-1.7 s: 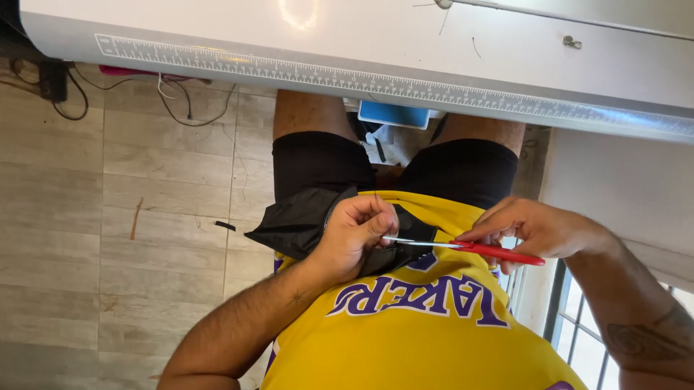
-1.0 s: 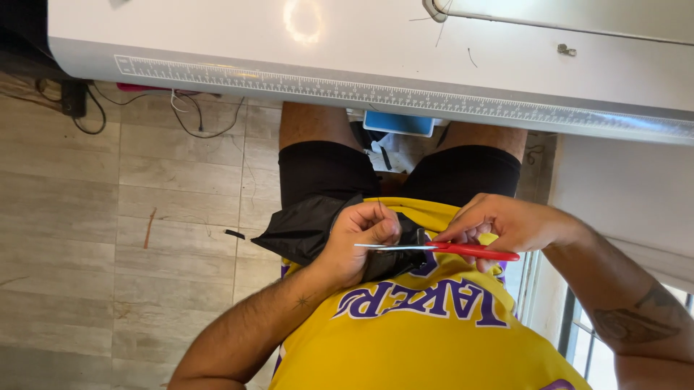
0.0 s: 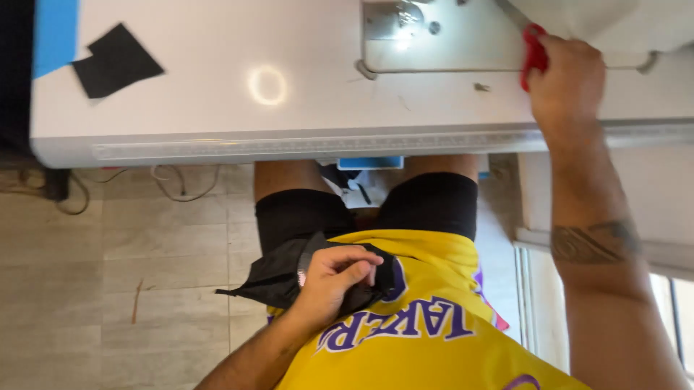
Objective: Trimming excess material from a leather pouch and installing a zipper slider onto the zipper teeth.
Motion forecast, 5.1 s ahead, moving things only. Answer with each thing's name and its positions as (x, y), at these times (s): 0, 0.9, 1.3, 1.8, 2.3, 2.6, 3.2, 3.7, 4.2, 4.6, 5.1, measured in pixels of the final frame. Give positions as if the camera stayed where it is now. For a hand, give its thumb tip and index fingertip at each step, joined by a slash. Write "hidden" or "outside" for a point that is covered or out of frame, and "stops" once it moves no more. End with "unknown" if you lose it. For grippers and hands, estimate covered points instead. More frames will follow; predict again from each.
red-handled scissors: (531, 32) (504, 79) stops
black leather pouch: (301, 273) (304, 274) (284, 267) (295, 270) stops
metal zipper slider: (481, 87) hidden hidden (367, 264) (360, 260) (357, 268) (358, 265) (354, 269) stops
left hand: (373, 265)/(380, 265) (388, 320)/(396, 308) (378, 299)/(375, 293) (361, 305)/(377, 305) (350, 274)/(351, 275) (355, 278)/(352, 276) (358, 275)/(356, 275) (360, 275)/(359, 275) (362, 275)/(360, 276) stops
right hand: (541, 72)/(542, 49) (491, 102)/(481, 81) (458, 152)/(446, 153) (370, 256)/(360, 259) (363, 263)/(358, 257) (361, 263)/(358, 263) (360, 266)/(360, 260) (356, 269)/(355, 264) (355, 271)/(356, 270) (356, 271)/(357, 268) (356, 273)/(361, 274)

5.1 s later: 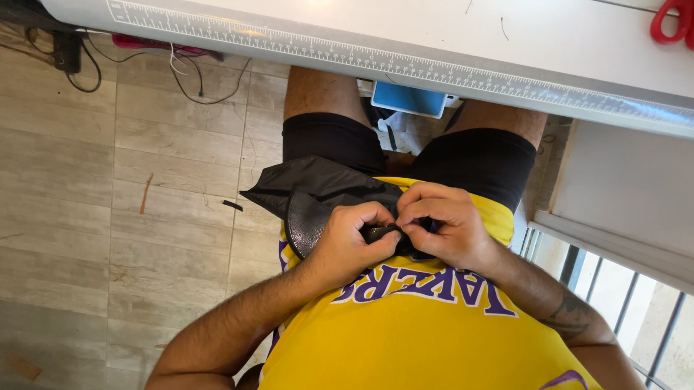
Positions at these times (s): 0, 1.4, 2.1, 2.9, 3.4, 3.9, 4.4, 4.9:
black leather pouch: (322, 204) (323, 205) (325, 203) (350, 212) (351, 204) stops
metal zipper slider: (396, 225) (395, 227) (400, 225) (377, 191) (384, 206) stops
left hand: (399, 232)/(394, 230) (401, 234)/(395, 229) (396, 231)/(394, 228) (376, 196)/(378, 200) (380, 211)/(380, 215) (380, 216)/(383, 218) (383, 204)/(388, 203) (380, 201)/(386, 203)
right hand: (395, 224)/(401, 226) (393, 230)/(400, 231) (411, 217)/(404, 216) (423, 204)/(412, 208) (397, 212)/(393, 192) (393, 212)/(380, 201) (390, 208)/(382, 205) (392, 209)/(382, 195)

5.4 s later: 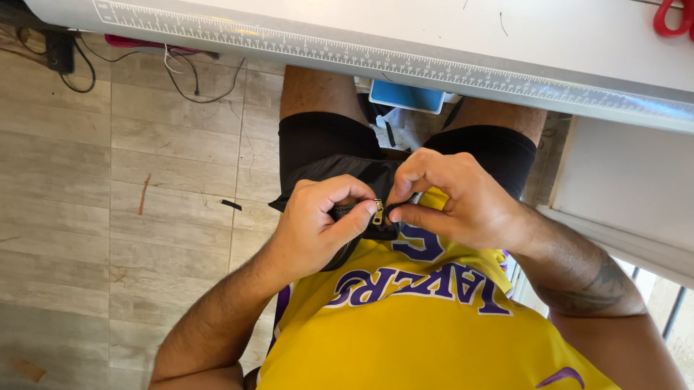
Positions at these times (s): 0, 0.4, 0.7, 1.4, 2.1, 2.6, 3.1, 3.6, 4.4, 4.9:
black leather pouch: (347, 204) (351, 201) (351, 201) (351, 201) (347, 206) (345, 212) (334, 184) (335, 183) (346, 180) (344, 176)
metal zipper slider: (378, 210) (382, 216) (381, 216) (380, 216) (378, 217) (386, 232) (390, 222) hidden hidden hidden
left hand: (372, 204)/(378, 207) (376, 213)/(382, 216) (376, 210)/(381, 214) (378, 212)/(373, 213) (361, 207)/(372, 186) (361, 206)/(369, 186) (387, 228)/(386, 219) (393, 223)/(389, 213) (386, 231)/(403, 204) (393, 221)/(408, 188)
right hand: (397, 215)/(396, 197) (391, 216)/(391, 197) (383, 217)/(379, 209) (384, 215)/(379, 210) (387, 219)/(374, 196) (392, 234)/(373, 224) (386, 225)/(380, 221) (389, 221)/(383, 218) (395, 226)/(389, 225) (401, 214)/(393, 208)

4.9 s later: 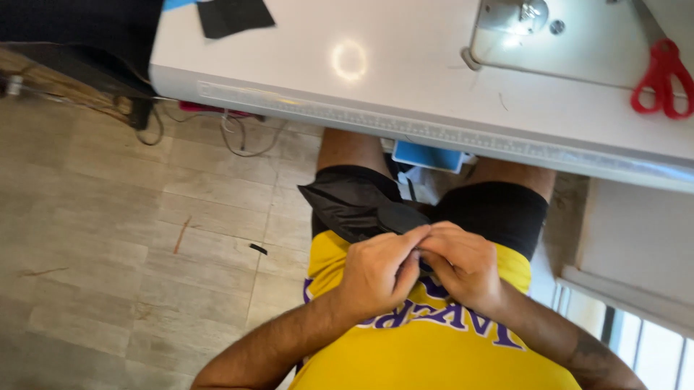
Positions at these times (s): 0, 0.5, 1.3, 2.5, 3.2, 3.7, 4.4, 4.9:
black leather pouch: (374, 214) (387, 214) (382, 212) (395, 215) (392, 209) (395, 208) (395, 220) (395, 218)
metal zipper slider: hidden hidden (421, 249) (424, 221) (425, 225) (418, 226) (423, 246) (419, 247)
left hand: (414, 253)/(427, 226) (408, 258)/(425, 224) (408, 243)/(415, 212) (419, 231)/(407, 233) (419, 235)/(417, 235) (420, 232)/(406, 244) (421, 248)/(420, 256) (417, 243)/(418, 253)
right hand: (421, 248)/(414, 243) (418, 252)/(411, 251) (426, 248)/(431, 222) (419, 234)/(441, 227) (434, 221)/(429, 217) (429, 226)/(422, 230) (424, 241)/(428, 248) (430, 249)/(418, 252)

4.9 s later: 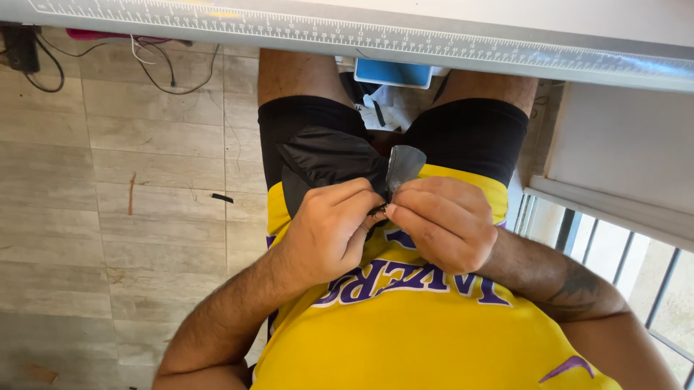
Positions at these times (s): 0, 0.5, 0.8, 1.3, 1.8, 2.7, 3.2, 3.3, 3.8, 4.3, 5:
black leather pouch: (349, 173) (349, 168) (350, 167) (349, 156) (352, 143) (363, 178) (362, 182) (361, 182) (358, 183) (361, 183) (366, 184)
metal zipper slider: (383, 208) (375, 202) (377, 200) (380, 196) (387, 166) (375, 143) (367, 140) (364, 135) (364, 139) (365, 141) (366, 153)
left hand: (380, 202)/(383, 212) (368, 203)/(365, 215) (366, 199)/(362, 212) (368, 188)/(381, 193) (373, 172)/(378, 167) (382, 171)/(379, 161) (373, 155)/(369, 157) (374, 151)/(368, 158) (376, 152)/(370, 168) (374, 153)/(370, 165) (369, 162)/(362, 182)
right hand: (396, 211)/(382, 214) (388, 208)/(376, 210) (387, 222)/(374, 218) (385, 201)/(389, 195) (393, 168)/(398, 165) (381, 132)/(385, 131) (369, 142)/(377, 139) (368, 131)/(375, 136) (365, 145)/(371, 138) (370, 142)/(375, 142) (377, 157)/(375, 156)

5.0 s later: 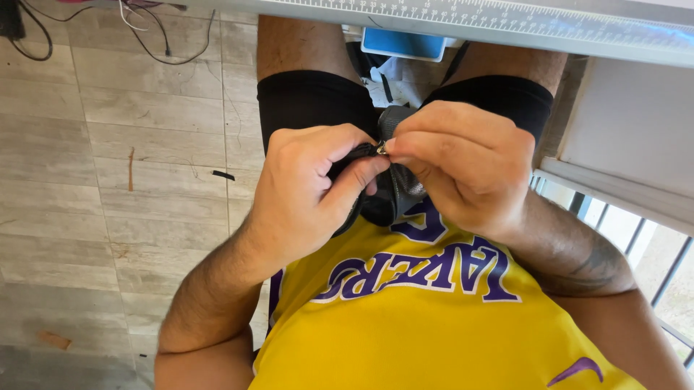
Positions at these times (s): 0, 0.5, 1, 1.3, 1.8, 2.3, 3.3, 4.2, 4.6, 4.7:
black leather pouch: (380, 182) (376, 151) (402, 178) (395, 179) (373, 173) (329, 192) (362, 192) stops
metal zipper slider: (382, 147) (405, 180) (551, 90) (475, 157) (405, 187) (448, 194) (456, 220) (452, 221) stops
left hand: (384, 156)/(375, 178) (389, 165)/(388, 171) (417, 217)/(383, 221) (413, 220)/(396, 228) (377, 200)/(352, 209) (409, 223)/(375, 218) (435, 220)/(436, 237) (437, 220)/(442, 225) stops
right hand: (395, 153)/(391, 150) (405, 185)/(418, 183) (556, 95)/(578, 102) (478, 160)/(499, 154) (411, 180)/(406, 171) (444, 207)/(452, 188) (447, 232)/(459, 217) (447, 228)/(455, 214) (442, 225)/(448, 212) (443, 225)/(449, 212)

